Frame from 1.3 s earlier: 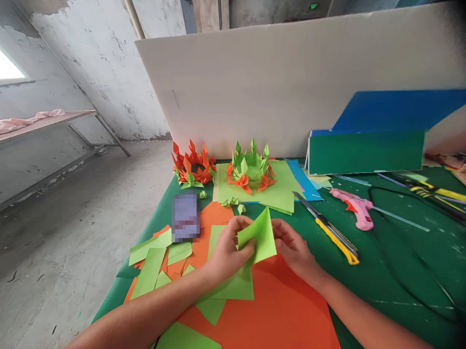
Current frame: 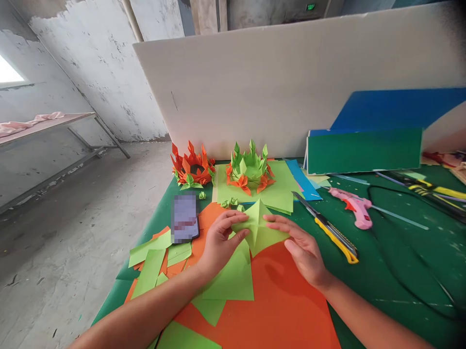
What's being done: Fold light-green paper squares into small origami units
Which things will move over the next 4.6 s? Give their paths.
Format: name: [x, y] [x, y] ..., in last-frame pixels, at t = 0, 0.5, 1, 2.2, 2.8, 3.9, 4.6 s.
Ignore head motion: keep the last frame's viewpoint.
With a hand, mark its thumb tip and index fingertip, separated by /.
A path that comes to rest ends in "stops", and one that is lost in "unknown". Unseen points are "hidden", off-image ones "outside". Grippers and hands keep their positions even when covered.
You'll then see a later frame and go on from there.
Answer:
light-green origami paper square: [258, 228] [258, 228] [257, 232] [256, 245] [256, 246] [261, 250] [254, 245]
left hand: [249, 231]/[250, 219] [254, 235]/[251, 234] [256, 238]/[257, 239] [256, 243]/[259, 245] [258, 244]/[258, 246] [260, 238]/[252, 243] [257, 234]/[249, 243]
right hand: [281, 239]/[268, 227] [269, 237]/[266, 236] [267, 239]/[264, 238] [266, 241]/[264, 243] [265, 242]/[265, 248] [264, 239]/[262, 238] [262, 240]/[263, 239]

